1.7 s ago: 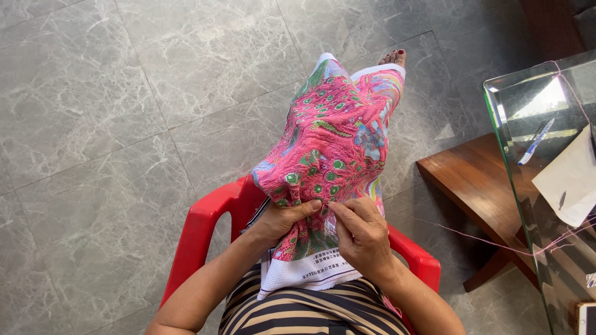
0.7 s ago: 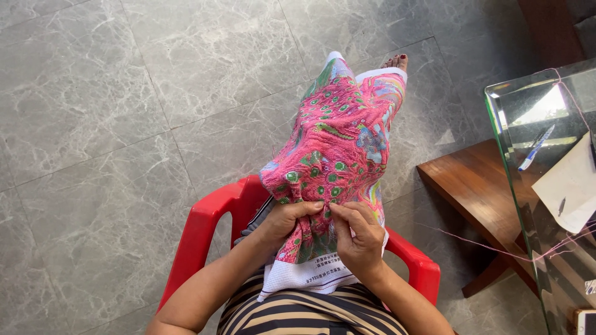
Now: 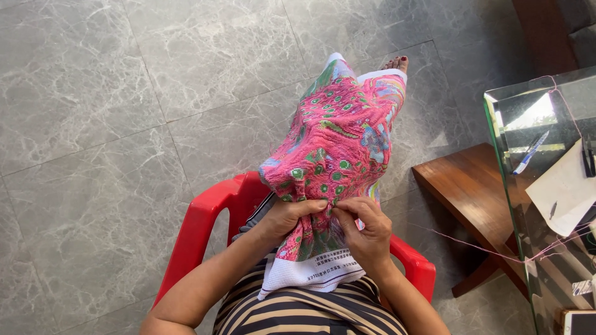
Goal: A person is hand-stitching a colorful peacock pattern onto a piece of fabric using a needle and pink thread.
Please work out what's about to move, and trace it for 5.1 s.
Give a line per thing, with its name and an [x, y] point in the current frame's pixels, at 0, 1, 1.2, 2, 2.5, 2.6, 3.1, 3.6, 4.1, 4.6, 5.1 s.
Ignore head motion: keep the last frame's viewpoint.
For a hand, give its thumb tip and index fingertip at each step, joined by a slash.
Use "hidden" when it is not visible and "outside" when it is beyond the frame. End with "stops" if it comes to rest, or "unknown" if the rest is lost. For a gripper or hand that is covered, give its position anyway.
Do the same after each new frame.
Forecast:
needle with pink thread: [332, 207] [331, 204] [331, 204] [329, 205] [328, 199] [327, 201] [371, 200] [336, 203] [332, 202] stops
left hand: [322, 203]/[326, 188] [321, 201]/[326, 189] [323, 202]/[327, 191] [330, 214]/[333, 199] [330, 214]/[332, 200] [330, 214]/[332, 199] [325, 217]/[327, 203] [324, 204]/[327, 190] [325, 201]/[328, 187] stops
right hand: [335, 207]/[336, 205] [335, 204]/[331, 205] [334, 204]/[331, 206] [335, 210]/[331, 204] [333, 197]/[332, 198] [331, 199]/[329, 199] [393, 185]/[389, 180] [346, 205]/[340, 202] [341, 208]/[335, 205] [338, 202]/[331, 202] [336, 201]/[329, 202]

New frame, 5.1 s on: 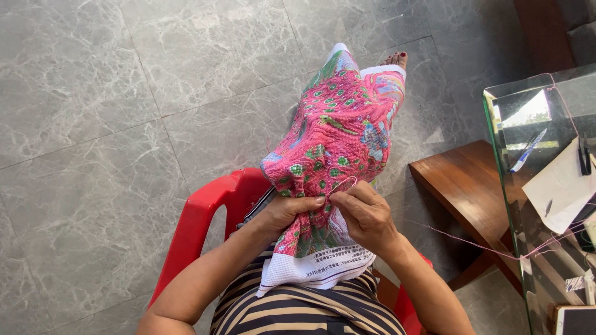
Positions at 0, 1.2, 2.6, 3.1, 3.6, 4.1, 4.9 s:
needle with pink thread: [329, 197] [314, 244] [345, 213] [336, 206] [335, 206] [332, 204] [344, 205]
left hand: [326, 198]/[331, 184] [329, 215]/[334, 204] [326, 208]/[330, 190] [329, 209]/[334, 197] [329, 208]/[334, 195] [328, 205]/[331, 193] [334, 214]/[338, 198]
right hand: [336, 199]/[329, 199] [312, 265]/[307, 262] [355, 219]/[350, 214] [345, 211]/[338, 206] [347, 210]/[337, 208] [341, 204]/[334, 204] [350, 205]/[346, 204]

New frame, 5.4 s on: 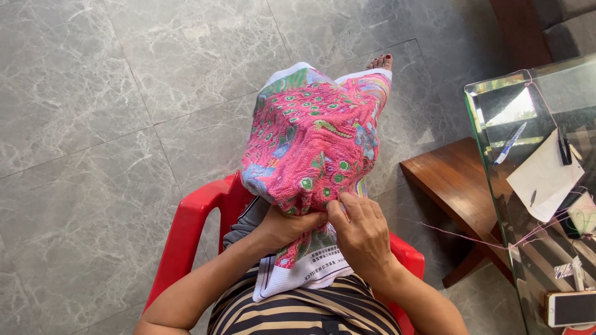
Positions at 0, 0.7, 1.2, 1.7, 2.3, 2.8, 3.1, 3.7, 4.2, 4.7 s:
needle with pink thread: [333, 200] [297, 206] [283, 255] [284, 254] [353, 195] [290, 267] [287, 264] [300, 254] [361, 163] [359, 165]
left hand: [329, 213]/[322, 202] [298, 212]/[289, 209] [303, 199]/[307, 187] [306, 204]/[309, 190] [309, 203]/[315, 189] [305, 205]/[312, 191] [305, 205]/[312, 190] [305, 203]/[311, 189] [307, 202]/[312, 190] [311, 205]/[315, 191]
right hand: [339, 208]/[331, 204] [304, 215]/[297, 208] [273, 287]/[275, 286] [279, 285]/[279, 286] [370, 210]/[365, 210] [293, 300]/[287, 300] [286, 297]/[283, 298] [313, 289]/[299, 286] [369, 161]/[365, 157] [368, 169]/[364, 164]

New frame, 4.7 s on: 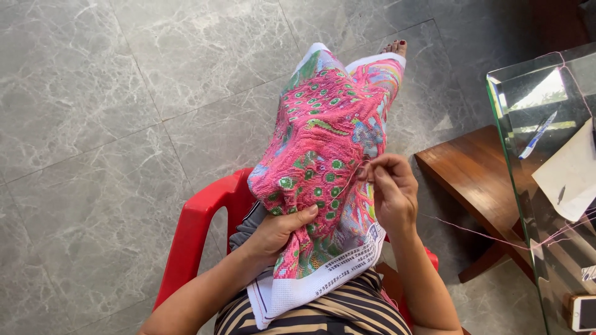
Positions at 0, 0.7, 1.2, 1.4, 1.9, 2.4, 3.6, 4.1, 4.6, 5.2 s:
needle with pink thread: [369, 166] [364, 227] [336, 203] [322, 203] [327, 204] [325, 204] [327, 201] [330, 196] stops
left hand: [318, 209]/[322, 193] [316, 207]/[316, 185] [314, 203]/[316, 186] [318, 206]/[323, 191] [316, 206]/[321, 190] [316, 206]/[321, 191] [320, 201]/[319, 178] [321, 212]/[324, 191] [322, 200]/[327, 184] [324, 212]/[328, 193]
right hand: [378, 170]/[374, 164] [370, 242]/[362, 241] [343, 204]/[338, 201] [329, 207]/[324, 204] [334, 205]/[330, 202] [332, 207]/[328, 202] [332, 200]/[329, 198] stops

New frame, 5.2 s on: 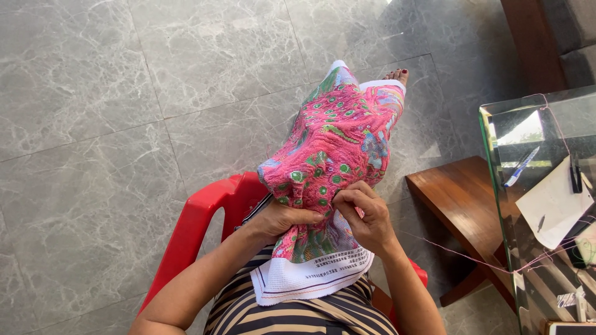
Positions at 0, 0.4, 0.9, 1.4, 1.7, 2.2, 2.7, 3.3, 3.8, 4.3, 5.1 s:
needle with pink thread: [333, 202] [333, 201] [332, 200] [333, 200] [333, 199] [335, 202] [333, 202] [332, 199] [332, 200] [334, 201] [320, 191]
left hand: [326, 215]/[331, 199] [324, 217]/[331, 198] [323, 205]/[327, 191] [326, 201]/[329, 184] [327, 202]/[330, 187] [328, 204]/[331, 189] [328, 204]/[330, 188] [324, 204]/[327, 192] [323, 203]/[328, 193] [328, 206]/[333, 194] [322, 211]/[324, 193]
right hand: [336, 201]/[333, 201] [339, 200]/[334, 201] [338, 199]/[333, 200] [338, 198]/[333, 199] [338, 197]/[333, 198] [337, 200]/[334, 201] [337, 200]/[335, 201] [334, 198]/[332, 199] [336, 199]/[333, 199] [338, 201]/[337, 197] [314, 200]/[322, 192]

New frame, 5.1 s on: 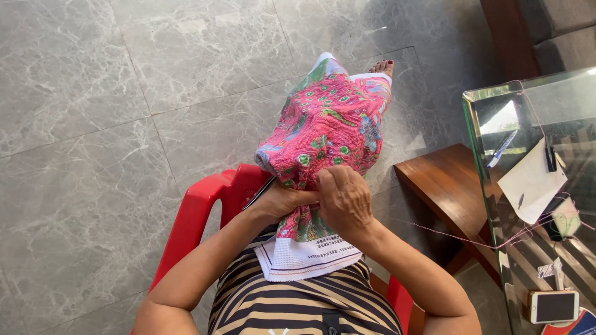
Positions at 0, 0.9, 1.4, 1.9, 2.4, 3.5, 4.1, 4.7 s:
needle with pink thread: [319, 175] [313, 161] [351, 150] [377, 184] [338, 190] [336, 189] [334, 187] [350, 175]
right hand: [315, 184]/[322, 176] [321, 164]/[314, 165] [360, 151]/[350, 148] [391, 183]/[384, 179] [344, 198]/[341, 188] [348, 198]/[337, 187] [345, 197]/[335, 186] [359, 174]/[356, 169]

